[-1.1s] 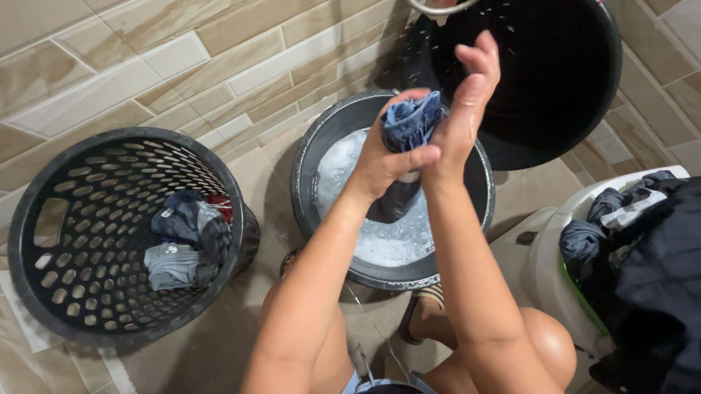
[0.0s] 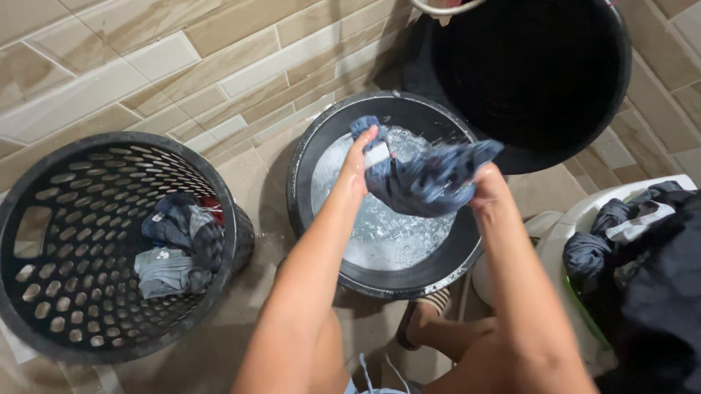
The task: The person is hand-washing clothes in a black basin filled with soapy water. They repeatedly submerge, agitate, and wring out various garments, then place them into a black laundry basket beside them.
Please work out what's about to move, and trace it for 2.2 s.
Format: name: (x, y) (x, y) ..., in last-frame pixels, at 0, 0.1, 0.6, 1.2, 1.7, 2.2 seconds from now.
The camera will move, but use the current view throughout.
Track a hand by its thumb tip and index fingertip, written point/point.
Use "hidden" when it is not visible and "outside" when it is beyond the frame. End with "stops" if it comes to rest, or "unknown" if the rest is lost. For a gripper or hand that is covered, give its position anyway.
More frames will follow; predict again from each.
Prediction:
wet blue garment: (422, 182) (408, 188) (403, 191) (409, 163) (445, 161) (420, 202)
left hand: (374, 128)/(382, 137) (379, 138)/(387, 143) (383, 145)/(379, 150) (338, 107)/(362, 114) (364, 125)/(379, 132) (425, 149)/(429, 161)
right hand: (458, 174)/(445, 160) (443, 206)/(420, 192) (380, 237)/(378, 221) (453, 223)/(420, 230) (502, 150)/(499, 139) (408, 271)/(406, 255)

